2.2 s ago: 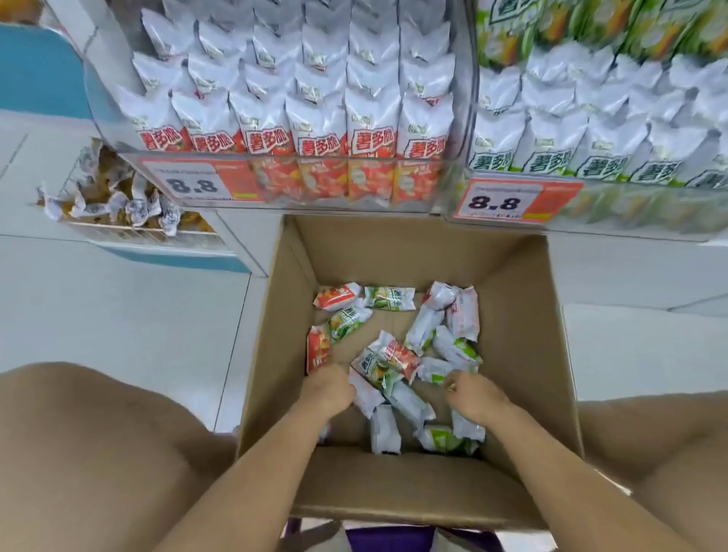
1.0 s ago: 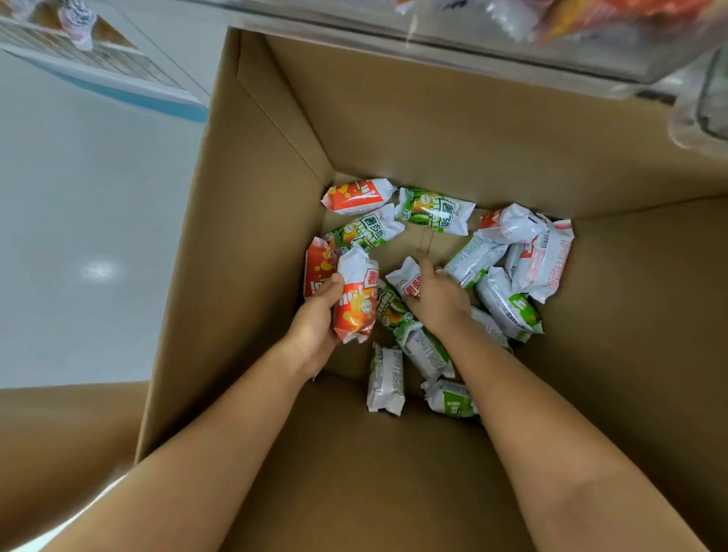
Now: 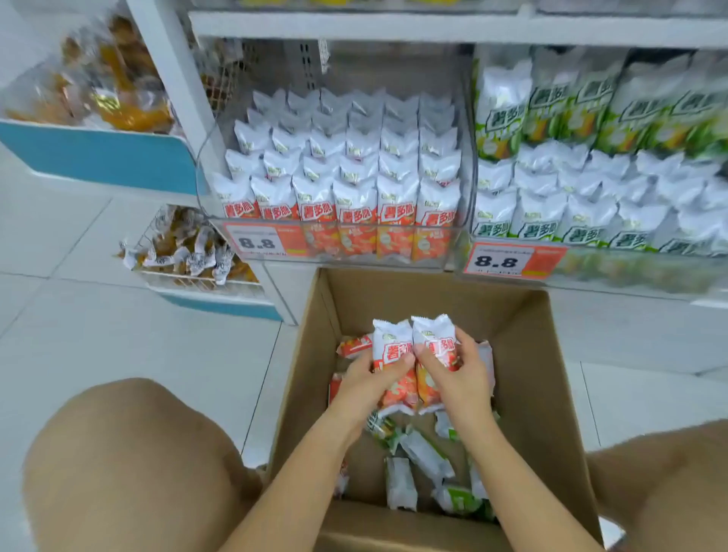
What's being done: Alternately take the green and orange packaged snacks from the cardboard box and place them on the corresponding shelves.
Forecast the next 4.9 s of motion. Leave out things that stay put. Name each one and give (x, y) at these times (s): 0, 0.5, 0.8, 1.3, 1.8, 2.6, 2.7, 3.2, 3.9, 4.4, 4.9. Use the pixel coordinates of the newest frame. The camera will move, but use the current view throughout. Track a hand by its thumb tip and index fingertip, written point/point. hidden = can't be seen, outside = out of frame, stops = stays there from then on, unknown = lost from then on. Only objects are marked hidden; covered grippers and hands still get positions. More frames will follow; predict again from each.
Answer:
orange and white snack pack: (395, 364) (376, 261) (347, 117) (419, 71) (444, 80) stops
orange and white snack pack: (435, 359) (439, 275) (467, 127) (512, 104) (506, 115) (383, 88) (386, 76) (400, 79) (407, 79) stops
green and white snack pack: (400, 484) (400, 484) (400, 484) (400, 484) (400, 484) (400, 484) (400, 484) (400, 484) (400, 484) (400, 484) (402, 462)
left hand: (417, 358)/(410, 349) (401, 258)/(377, 223) (377, 147)/(343, 101) (434, 86)/(408, 61) (452, 83)/(428, 83) (400, 101)/(387, 106) (405, 86)/(388, 87) (414, 95)/(395, 93) (397, 318)/(408, 313) (366, 437)/(359, 433) (416, 480)/(390, 446)
right hand: (419, 348)/(438, 324) (414, 263)/(450, 219) (439, 139)/(490, 91) (515, 103)/(564, 73) (508, 102)/(550, 77) (451, 175)/(468, 130) (455, 168)/(470, 128) (464, 164)/(470, 127) (454, 299)/(442, 293) (449, 445)/(450, 453) (446, 460)/(449, 455)

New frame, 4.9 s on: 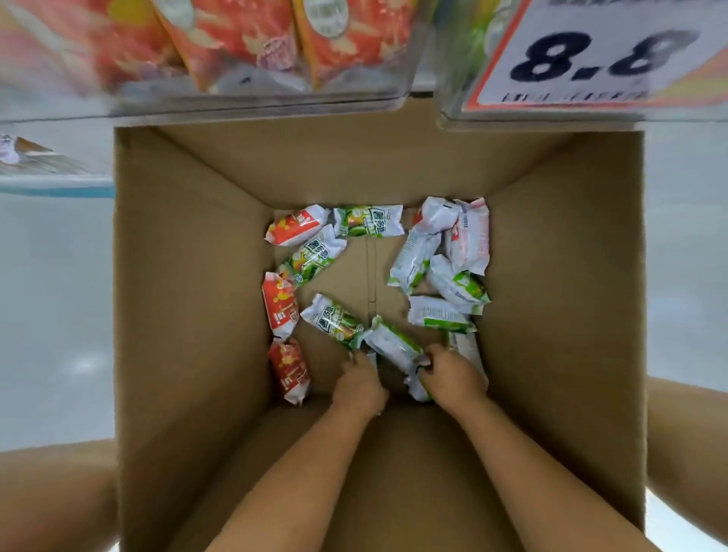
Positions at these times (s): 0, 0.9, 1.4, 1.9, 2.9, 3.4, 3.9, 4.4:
green and white snack pack: (370, 366) (310, 309) (284, 402) outside hidden hidden hidden hidden
green and white snack pack: (395, 344) (387, 306) (409, 387) (466, 434) hidden hidden hidden hidden
left hand: (386, 390)/(354, 350) (287, 319)/(307, 302) (254, 385)/(306, 336) (99, 528)/(78, 377) unknown
right hand: (422, 364)/(425, 352) (387, 289)/(371, 296) (382, 417)/(387, 377) (438, 481)/(576, 286) unknown

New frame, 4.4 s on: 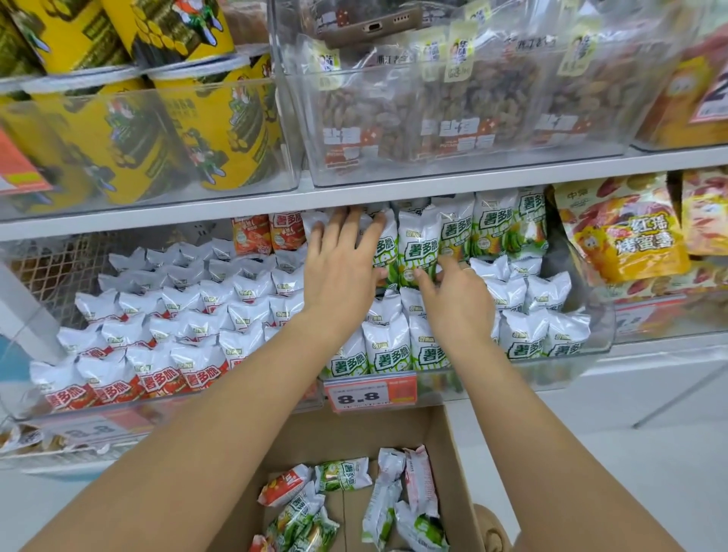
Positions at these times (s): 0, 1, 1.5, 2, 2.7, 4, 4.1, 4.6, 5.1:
orange and white snack pack: (390, 462) (390, 462) (390, 462) (385, 463) (364, 485) (311, 544) (311, 547) (270, 532) (215, 480)
orange and white snack pack: (420, 480) (420, 480) (420, 480) (420, 480) (420, 480) (341, 526) (344, 534) outside (306, 461)
left hand: (380, 282)/(373, 227) (352, 299)/(328, 243) (301, 541)/(311, 517) (295, 547)/(302, 540) (305, 493)/(310, 518) (305, 520)/(312, 522) (308, 530)/(318, 526) outside/(269, 525) (180, 521)/(149, 479)
right hand: (418, 266)/(437, 263) (425, 271)/(435, 247) (386, 540)/(394, 530) (382, 481)/(390, 455) (351, 499)/(365, 481) (336, 534)/(335, 497) (323, 520)/(330, 503) outside/(276, 525) (282, 492)/(338, 373)

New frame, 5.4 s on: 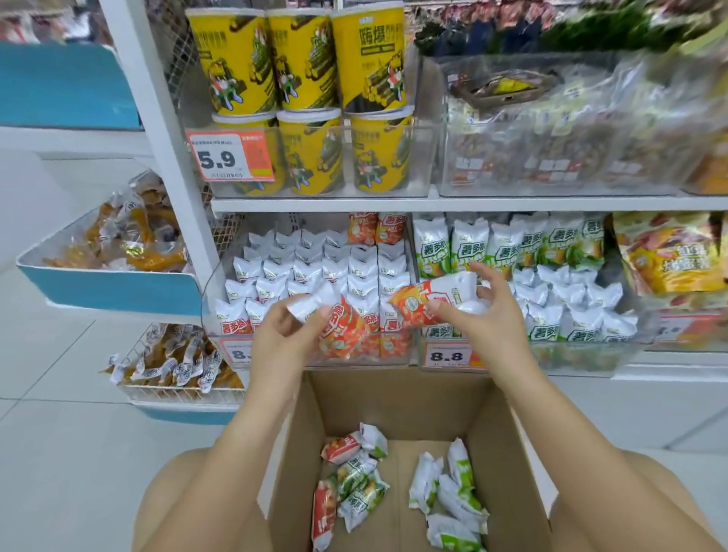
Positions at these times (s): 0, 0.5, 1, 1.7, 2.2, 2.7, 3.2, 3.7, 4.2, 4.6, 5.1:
green and white snack pack: (372, 439) (372, 439) (372, 439) (372, 439) (372, 439) (372, 439) (372, 439) (372, 439) (372, 439) (373, 437) (405, 482)
orange and white snack pack: (330, 318) (369, 234) (393, 239) stops
orange and white snack pack: (435, 298) (448, 259) (463, 263) (459, 266) (369, 260) (362, 234) stops
left hand: (329, 309)/(317, 296) (366, 239)/(355, 227) (389, 217)/(383, 238) (395, 236)/(392, 225) (383, 260)/(370, 266) (368, 237)/(357, 229) (374, 241)/(356, 230) (349, 424)/(359, 419) (360, 464)/(359, 473) (366, 430)/(367, 436) (399, 494)/(399, 499)
right hand: (429, 299)/(466, 257) (438, 268)/(463, 232) (446, 266)/(483, 221) (443, 267)/(479, 220) (431, 284)/(433, 264) (412, 307)/(415, 287) (418, 305)/(417, 287) (410, 390)/(407, 390) (420, 502)/(422, 509) (416, 463)/(417, 462) (404, 465)/(405, 472)

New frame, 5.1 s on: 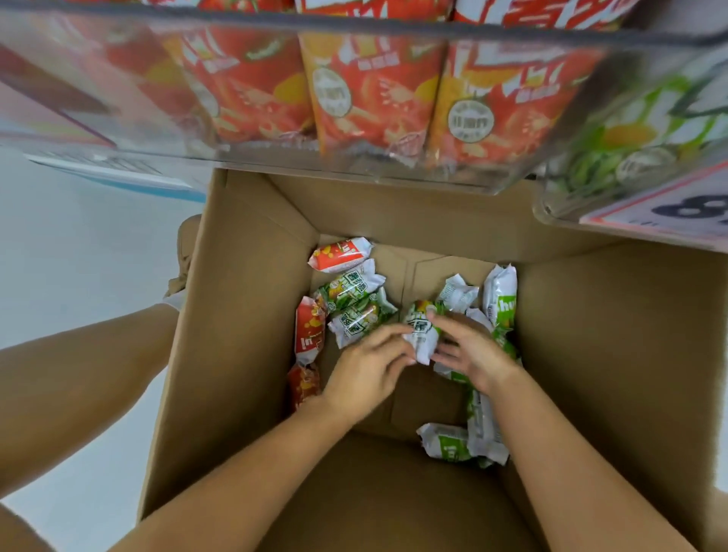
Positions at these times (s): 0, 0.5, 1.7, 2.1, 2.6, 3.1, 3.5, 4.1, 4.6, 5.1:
green and white snack pack: (362, 318) (369, 311) (444, 361) (432, 346) (539, 439) hidden hidden hidden hidden hidden
green and white snack pack: (422, 331) (411, 323) (392, 312) (371, 341) (335, 423) hidden hidden hidden hidden hidden
left hand: (410, 355)/(410, 356) (354, 324)/(351, 303) (406, 334)/(378, 321) (354, 341)/(372, 349) (336, 511)/(346, 434) unknown
right hand: (426, 311)/(425, 312) (432, 338)/(432, 335) (428, 362)/(431, 345) (422, 348)/(446, 328) (496, 497)/(634, 364) unknown

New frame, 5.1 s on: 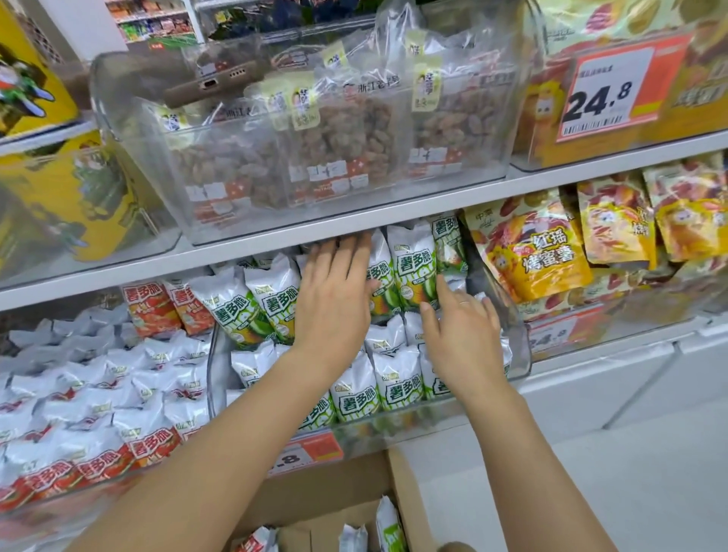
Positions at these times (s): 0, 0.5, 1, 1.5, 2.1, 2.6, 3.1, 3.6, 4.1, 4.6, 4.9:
green and white snack pack: (379, 273) (372, 261) (364, 248) (379, 274) (382, 272) (382, 272) hidden hidden hidden hidden hidden
left hand: (374, 279)/(359, 236) (425, 282)/(408, 218) (403, 313)/(389, 256) (380, 314)/(373, 265) (230, 512)/(259, 468) outside outside outside outside outside outside
right hand: (427, 299)/(442, 271) (428, 303)/(441, 263) (433, 311)/(430, 258) (430, 310)/(437, 264) (332, 457)/(320, 438) outside outside outside outside outside outside

